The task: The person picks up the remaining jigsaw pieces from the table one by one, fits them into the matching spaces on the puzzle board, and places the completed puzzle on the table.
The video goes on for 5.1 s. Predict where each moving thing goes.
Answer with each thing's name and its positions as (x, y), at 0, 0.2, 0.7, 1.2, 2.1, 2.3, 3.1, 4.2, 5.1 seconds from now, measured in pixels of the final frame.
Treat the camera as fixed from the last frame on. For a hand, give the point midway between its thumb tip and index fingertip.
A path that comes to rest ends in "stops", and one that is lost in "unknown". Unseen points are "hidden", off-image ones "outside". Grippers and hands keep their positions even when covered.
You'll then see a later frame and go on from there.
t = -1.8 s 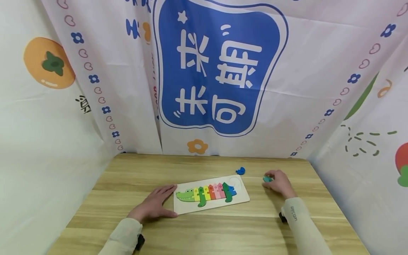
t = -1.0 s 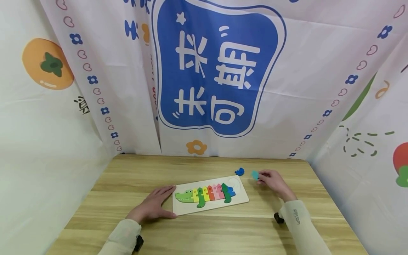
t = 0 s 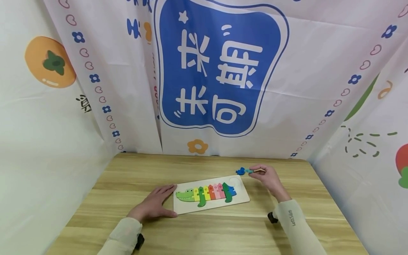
light blue puzzle piece: (250, 171) (247, 170) (250, 168) (252, 167) (249, 168) (247, 168) (248, 166) (244, 168) (237, 184)
right hand: (244, 172) (243, 169) (243, 166) (245, 164) (240, 167) (241, 165) (242, 163) (239, 167) (232, 181)

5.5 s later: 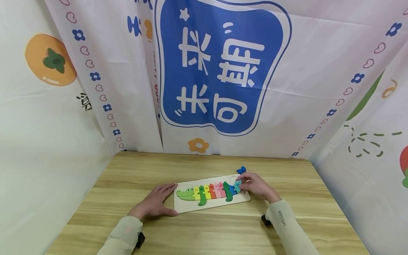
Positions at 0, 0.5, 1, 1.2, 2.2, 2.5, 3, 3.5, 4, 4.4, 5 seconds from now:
dark blue tail-tip puzzle piece: (242, 170) (242, 170) (242, 170) (242, 170) (242, 170) (242, 170) (242, 170) (242, 170) (242, 171) (246, 169) (243, 161)
right hand: (232, 184) (232, 183) (232, 184) (232, 184) (231, 186) (232, 186) (231, 187) (237, 171) (236, 172) (240, 171) (237, 160)

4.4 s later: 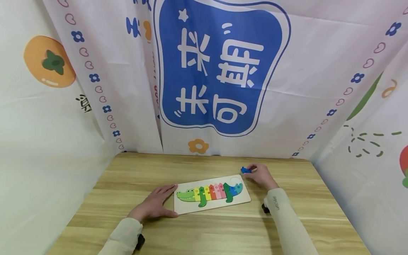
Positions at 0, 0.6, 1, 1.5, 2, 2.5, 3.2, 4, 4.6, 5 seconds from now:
dark blue tail-tip puzzle piece: (246, 170) (243, 162) (242, 159) (241, 158) (240, 157) (243, 160) (242, 166) (238, 169) (237, 178) (237, 179)
right hand: (240, 172) (237, 161) (235, 159) (236, 157) (236, 157) (237, 158) (233, 162) (230, 165) (230, 174) (229, 175)

